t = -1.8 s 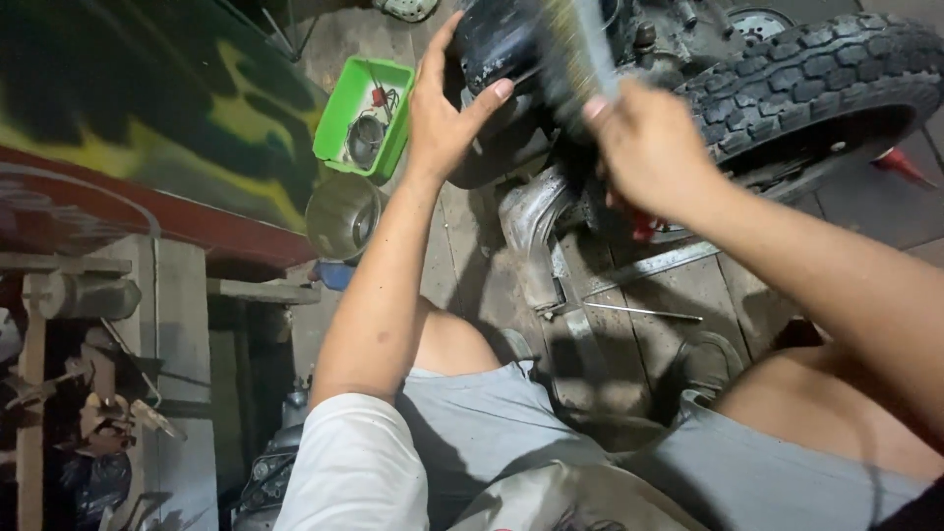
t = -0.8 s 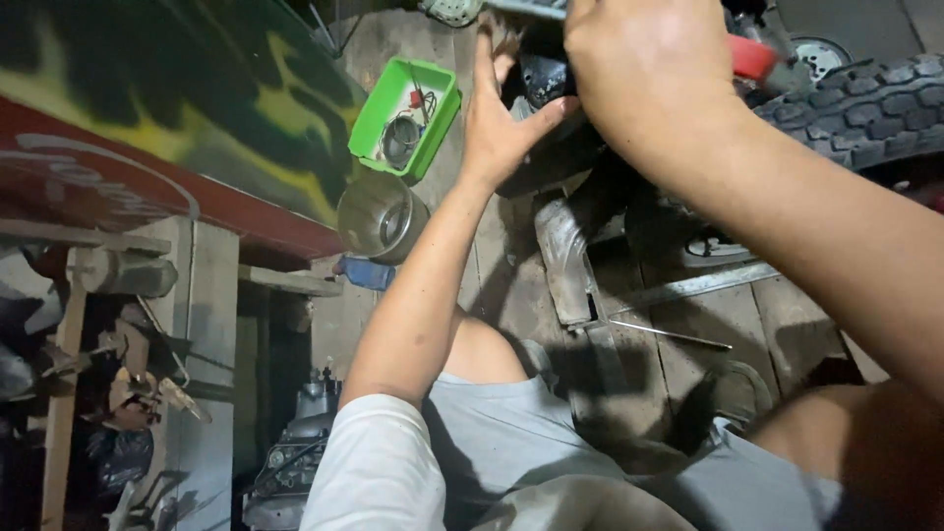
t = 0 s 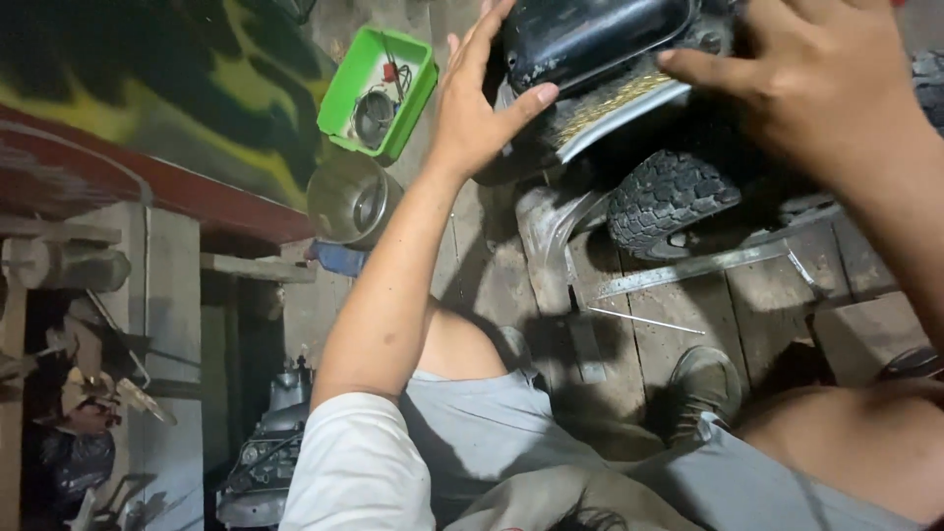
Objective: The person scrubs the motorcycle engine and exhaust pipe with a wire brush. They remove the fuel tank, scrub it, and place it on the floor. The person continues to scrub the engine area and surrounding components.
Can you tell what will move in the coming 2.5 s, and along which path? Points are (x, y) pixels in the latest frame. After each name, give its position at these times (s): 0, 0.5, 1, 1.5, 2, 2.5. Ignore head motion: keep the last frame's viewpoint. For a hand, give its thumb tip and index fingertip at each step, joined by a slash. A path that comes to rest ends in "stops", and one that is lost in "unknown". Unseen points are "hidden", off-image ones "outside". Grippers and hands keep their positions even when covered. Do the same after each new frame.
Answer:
wire brush with red handle: (679, 81) (721, 71) (699, 84) (683, 77) (723, 58) (732, 59)
right hand: (746, 34)/(674, 58) (760, 61)/(726, 38) (751, 52)/(696, 46) (726, 47)/(692, 45) (758, 40)/(729, 29) (778, 52)/(745, 22)

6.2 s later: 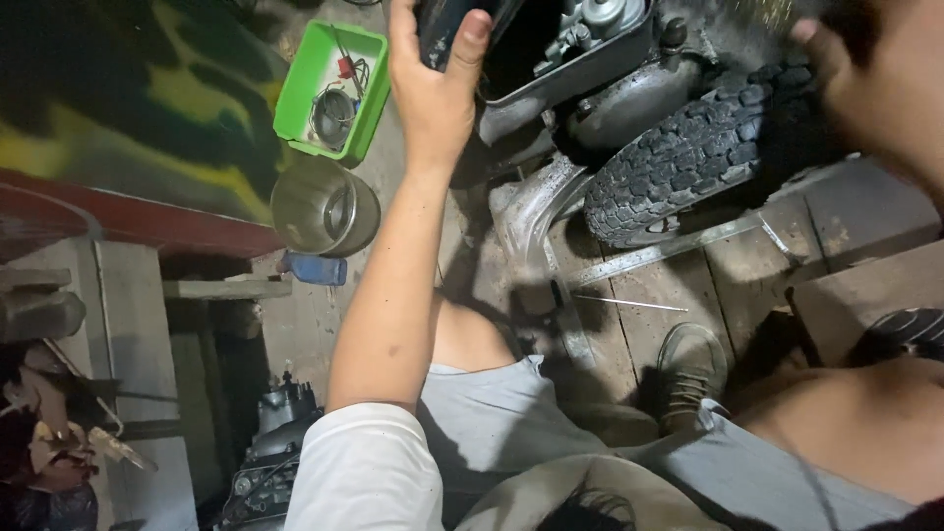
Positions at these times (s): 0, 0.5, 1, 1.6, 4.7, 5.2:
wire brush with red handle: hidden (760, 41) (755, 42) outside (549, 93) (556, 93)
black tank-like metal cover: (465, 22) (441, 28) (542, 229) (611, 129) (661, 241) (660, 233)
left hand: (478, 19)/outside (431, 58)/outside (523, 262)/(501, 183) (577, 180)/(536, 94) (627, 221)/(602, 108) (623, 217)/(586, 95)

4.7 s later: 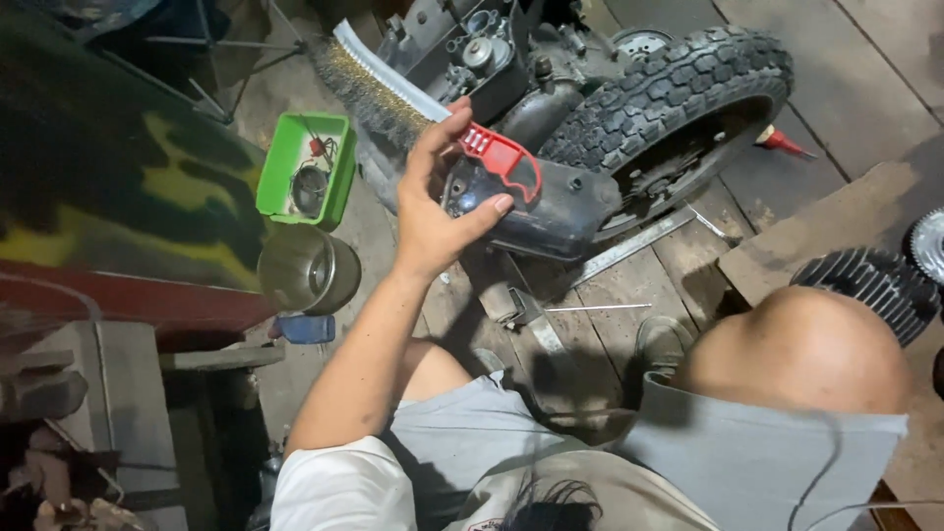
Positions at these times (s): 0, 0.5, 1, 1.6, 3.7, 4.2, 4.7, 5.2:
wire brush with red handle: (425, 112) (431, 112) (449, 106) (443, 103) (401, 89) (392, 93) (378, 83) (353, 71)
black tank-like metal cover: (534, 207) (535, 203) (545, 199) (538, 196) (523, 197) (517, 183) (519, 167) (503, 110)
dark power bank with white cable: hidden hidden outside (812, 221) hidden hidden hidden (735, 280)
left hand: (505, 196)/(466, 117) (503, 194)/(457, 112) (511, 192)/(471, 103) (505, 190)/(463, 105) (510, 179)/(435, 77) (498, 191)/(420, 83) (489, 178)/(417, 79) (471, 112)/(384, 49)

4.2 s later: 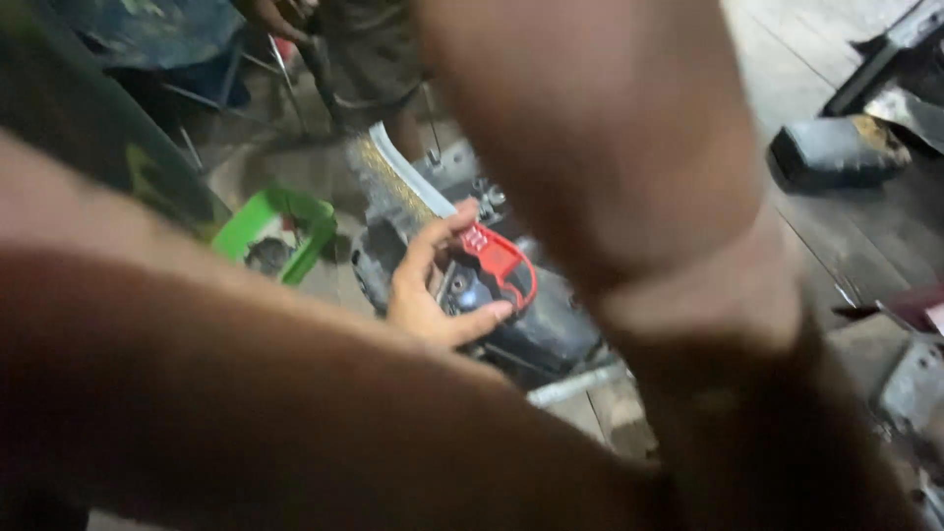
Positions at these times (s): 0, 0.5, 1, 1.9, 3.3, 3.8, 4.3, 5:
wire brush with red handle: (440, 209) (427, 197) (407, 181) (395, 156) (432, 146) (456, 141) (637, 42) (594, 192)
black tank-like metal cover: (524, 313) (527, 300) (520, 248) (476, 156) (487, 167) (491, 187) (494, 180) (495, 285)
left hand: (510, 317)/(465, 209) (500, 303)/(462, 204) (499, 244)/(440, 173) (428, 208)/(410, 168) (460, 215)/(448, 168) (483, 223)/(482, 177) (514, 208)/(495, 133) (482, 343)/(483, 234)

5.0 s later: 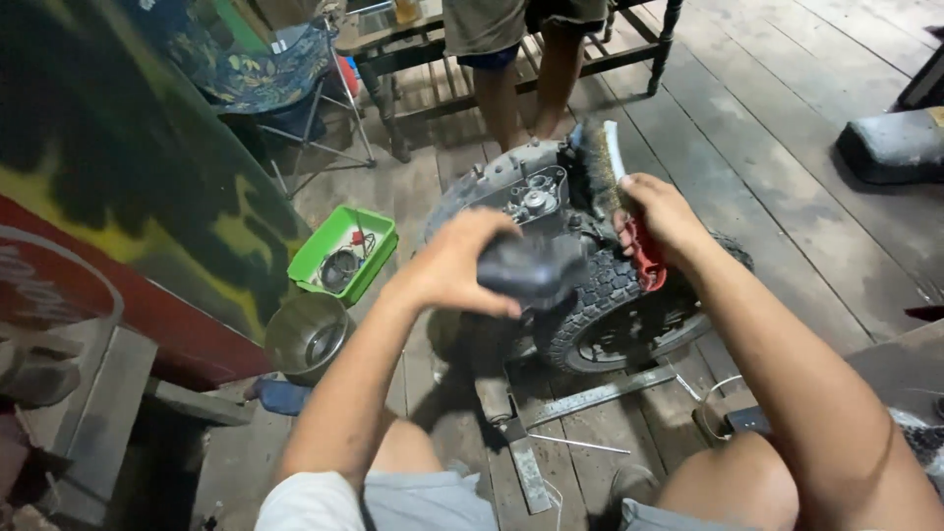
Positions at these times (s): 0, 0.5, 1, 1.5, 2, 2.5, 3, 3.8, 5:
wire brush with red handle: (619, 195) (607, 203) (606, 237) (601, 227) (597, 222) (599, 224) (593, 228) (591, 235) (517, 304)
black tank-like metal cover: (528, 268) (519, 325) (505, 355) (515, 372) (505, 370) stops
left hand: (518, 317)/(518, 229) (500, 364)/(514, 291) (465, 378)/(503, 321) (486, 366)/(518, 349) (527, 277)/(517, 271) (511, 252)/(473, 213) (541, 232)/(507, 183) (538, 216)/(504, 181) (487, 197)/(491, 173)
right hand: (625, 176)/(617, 182) (608, 199)/(610, 194) (590, 237)/(600, 235) (590, 231)/(600, 224) (593, 217)/(600, 215) (598, 225)/(603, 218) (583, 223)/(589, 220) (573, 226)/(572, 233) (520, 305)/(526, 298)

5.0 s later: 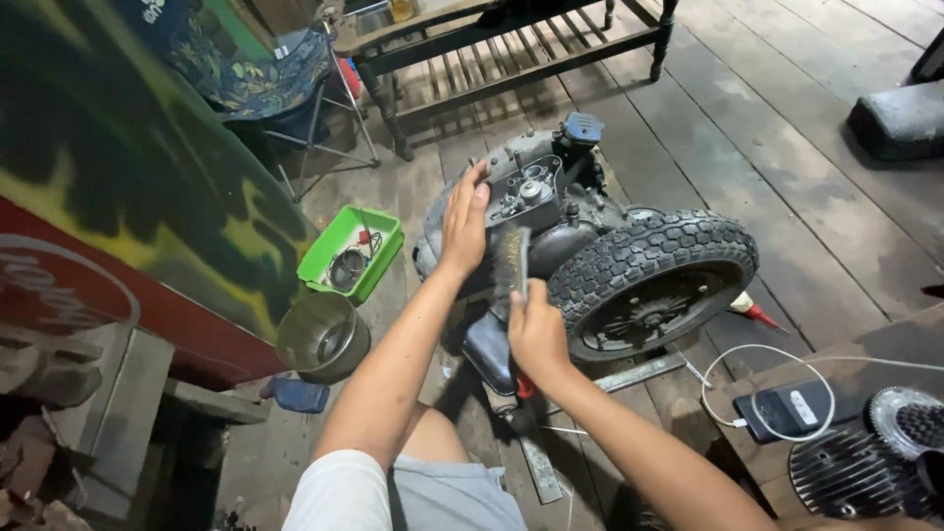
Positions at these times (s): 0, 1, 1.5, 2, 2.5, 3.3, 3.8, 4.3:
wire brush with red handle: (516, 295) (556, 266) (530, 276) (531, 279) (558, 264) (582, 194) stops
left hand: (481, 190)/(485, 166) (476, 195)/(483, 167) (506, 203)/(490, 170) (514, 194)/(501, 175) (506, 193)/(499, 170) (498, 191)/(492, 166) stops
right hand: (518, 295)/(525, 289) (546, 270)/(550, 266) (527, 279)/(532, 275) (531, 278)/(534, 272) (549, 263)/(549, 261) (583, 212)/(594, 207) stops

